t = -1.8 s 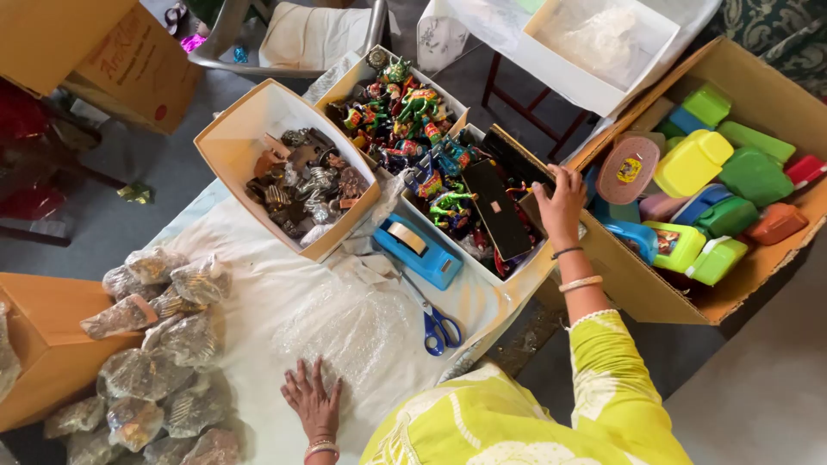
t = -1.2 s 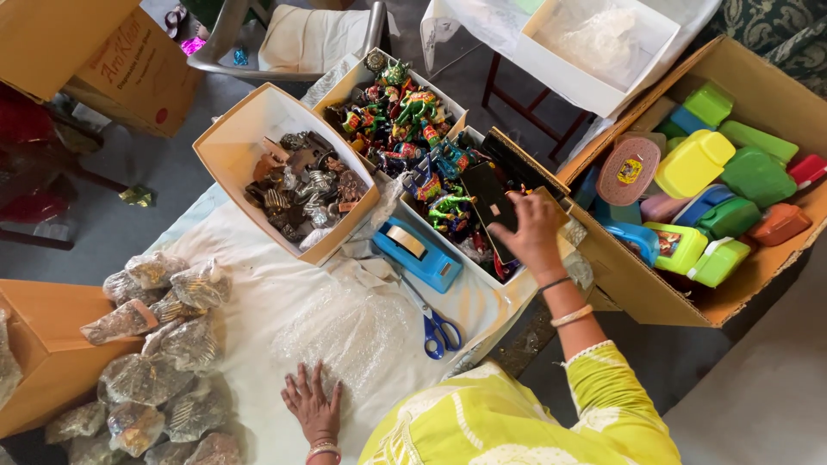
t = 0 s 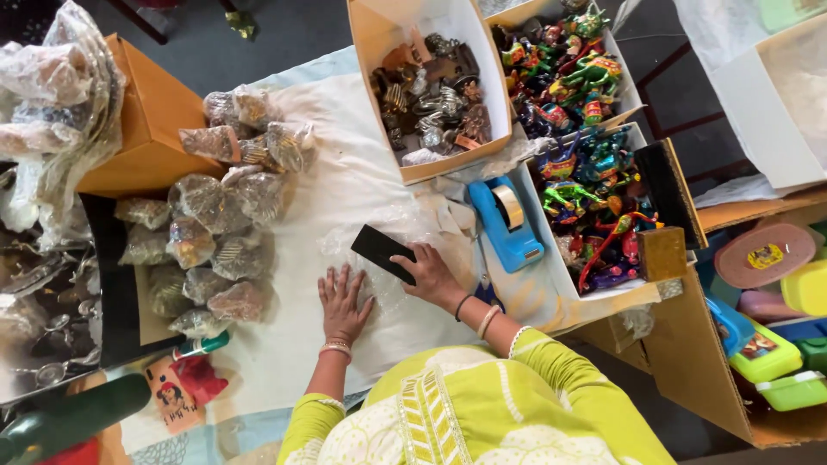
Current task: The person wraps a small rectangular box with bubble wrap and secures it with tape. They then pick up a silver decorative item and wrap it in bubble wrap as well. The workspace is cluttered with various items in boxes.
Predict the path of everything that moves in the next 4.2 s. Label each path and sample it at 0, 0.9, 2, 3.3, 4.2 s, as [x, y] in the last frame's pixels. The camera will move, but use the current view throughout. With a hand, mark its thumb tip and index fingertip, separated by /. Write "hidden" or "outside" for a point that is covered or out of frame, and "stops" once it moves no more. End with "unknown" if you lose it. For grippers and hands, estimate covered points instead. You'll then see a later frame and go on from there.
black rectangular box base: [386, 253] [419, 234] [392, 265] [392, 265] [397, 249]
floral painted box lid: [669, 191] [669, 191] [669, 191] [386, 245] [382, 262]
right hand: [405, 283]/[394, 257] [448, 249]/[423, 242] [629, 200]/[626, 202] [413, 262]/[406, 251] [402, 294]/[397, 261]

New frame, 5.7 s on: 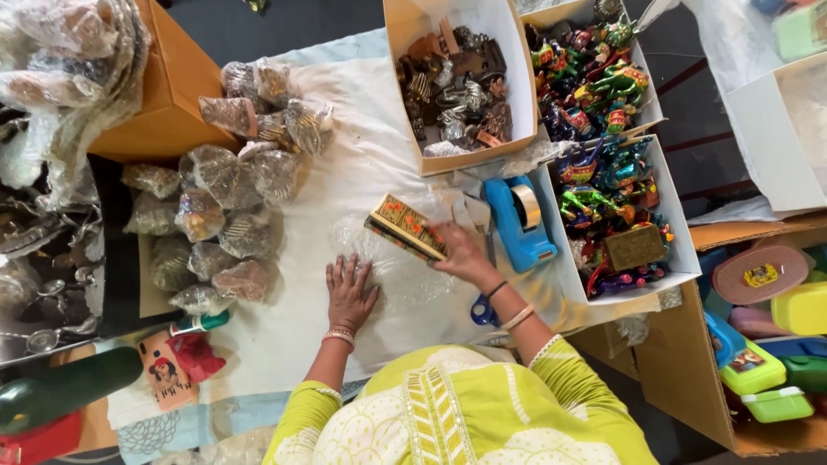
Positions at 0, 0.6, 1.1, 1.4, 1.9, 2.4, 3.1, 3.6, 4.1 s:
black rectangular box base: [401, 240] [394, 262] hidden hidden hidden hidden hidden hidden hidden
floral painted box lid: [410, 225] [397, 251] [410, 258] [420, 255] [419, 254] [418, 252] [409, 255] [414, 254] [417, 257]
clear bubble wrap sheet: [398, 252] [398, 252] [398, 252] [405, 252] [406, 251] [407, 248] [401, 242] [408, 244] [415, 260]
left hand: [377, 286]/[368, 261] [377, 288]/[360, 261] [377, 288]/[357, 263] [375, 289]/[356, 262] [381, 276]/[364, 260] [379, 265]/[369, 256] [369, 271]/[356, 268] [362, 238]/[358, 230] [372, 293]/[375, 279]
right hand: [429, 265]/[424, 224] [430, 278]/[408, 244] [452, 267]/[422, 236] [460, 268]/[463, 221] [457, 265]/[463, 227] [452, 266]/[462, 229] [444, 253]/[444, 214] [444, 205]/[448, 203] [473, 245]/[471, 245]

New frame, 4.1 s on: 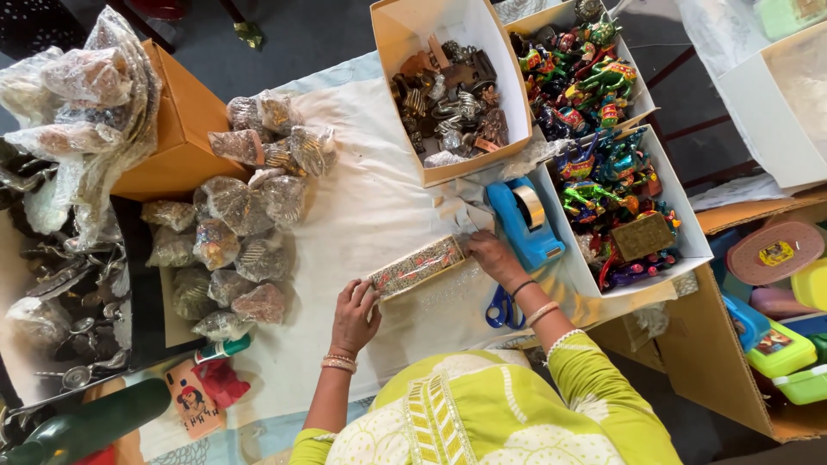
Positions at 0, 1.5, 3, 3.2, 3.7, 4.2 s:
clear bubble wrap sheet: [416, 273] [414, 276] [399, 273] [403, 271] [416, 268] [419, 276]
left hand: [375, 308]/[377, 294] [379, 315]/[385, 306] [357, 278]/[350, 280] [378, 280]/[364, 273] [383, 282]/[379, 278] [382, 298]/[375, 279]
right hand: [471, 252]/[469, 252] [443, 287]/[434, 272] [432, 261]/[433, 260] [430, 261]/[433, 257] [449, 296]/[449, 294] [460, 288]/[458, 270]

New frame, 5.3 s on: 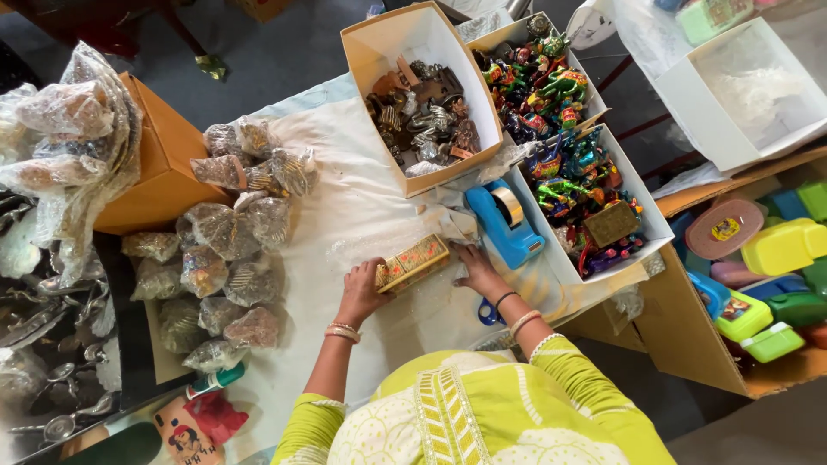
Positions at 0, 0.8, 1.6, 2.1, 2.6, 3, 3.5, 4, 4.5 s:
black rectangular box base: [416, 274] [419, 279] [409, 271] [399, 268] [393, 263] [395, 260] [399, 259] [392, 258] [390, 258]
clear bubble wrap sheet: [403, 261] [403, 261] [403, 261] [403, 261] [403, 261] [394, 254] [398, 246] [389, 250] [386, 249]
left hand: [392, 296]/[384, 265] [385, 287]/[387, 271] [372, 269]/[373, 271] [351, 289]/[342, 279] [347, 276]/[343, 266] [357, 238]/[345, 206] [370, 261]/[370, 259] [372, 287]/[378, 271] [365, 291]/[379, 274]
right hand: [455, 286]/[451, 243] [459, 283]/[457, 247] [434, 258]/[444, 236] [437, 270]/[441, 237] [434, 258]/[435, 238] [429, 264]/[428, 233] [424, 266]/[429, 228] [423, 259]/[402, 223] [425, 234]/[408, 209]

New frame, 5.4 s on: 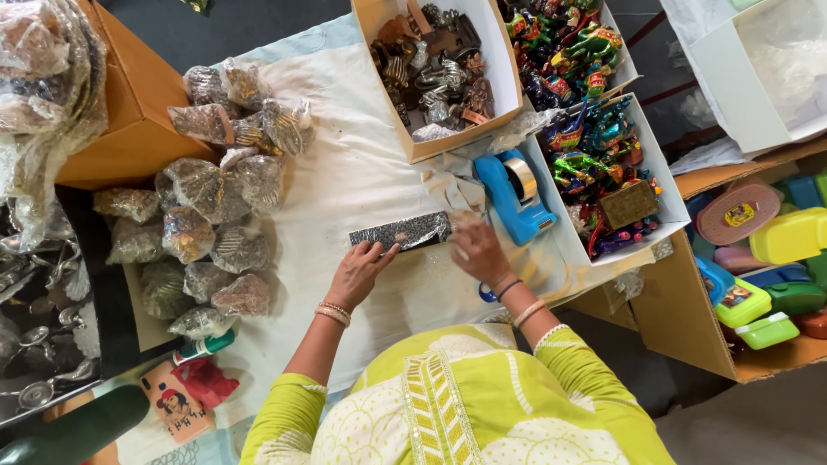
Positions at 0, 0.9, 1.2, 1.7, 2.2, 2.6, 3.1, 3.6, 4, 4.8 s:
left hand: [372, 266]/[396, 244] [396, 268]/[396, 246] [389, 261]/[396, 247] [380, 250]/[383, 245] [356, 250]/[348, 240] [354, 253]/[350, 255] [392, 264]/[400, 251] [406, 244]/[421, 231] [406, 245]/[430, 227] [411, 244]/[432, 225]
right hand: [452, 251]/[451, 239] [425, 257]/[412, 242] [429, 249]/[423, 245] [419, 234]/[419, 226] [418, 236]/[418, 224] [418, 237]/[419, 223] [415, 236]/[417, 222] [430, 223]/[432, 210] [467, 202]/[476, 200] [506, 209]/[508, 203]

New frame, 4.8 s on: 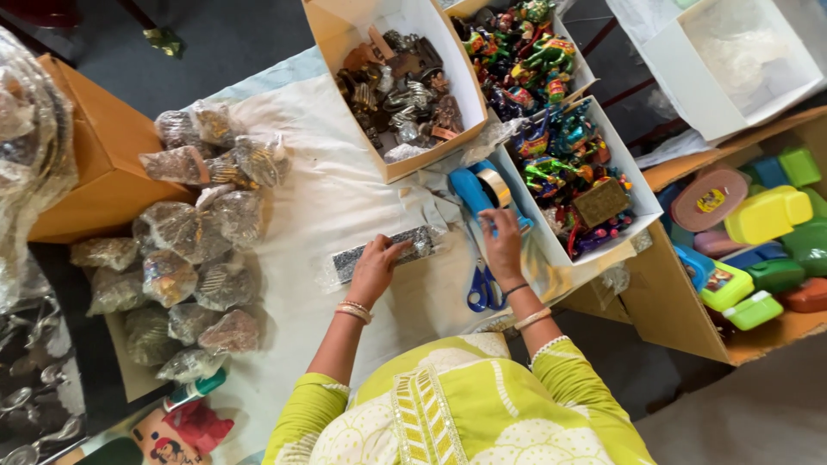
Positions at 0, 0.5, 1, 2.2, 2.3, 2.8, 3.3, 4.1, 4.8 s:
strip of clear tape: hidden [517, 213] [513, 217] [524, 229] [523, 231] [530, 237] hidden hidden hidden
left hand: [392, 261]/[410, 241] [388, 260]/[407, 241] [388, 257]/[405, 241] [389, 254]/[402, 239] [389, 253]/[399, 237] [393, 255]/[387, 227] [392, 255]/[385, 232] [388, 259]/[380, 234] [389, 260]/[380, 237]
right hand: [481, 220]/[482, 213] [523, 221]/[526, 218] [521, 223]/[528, 221] [531, 228]/[539, 223] [528, 232]/[538, 225] [529, 235]/[539, 233] [516, 260]/[526, 256] [390, 247]/[389, 238] [399, 241]/[402, 226]

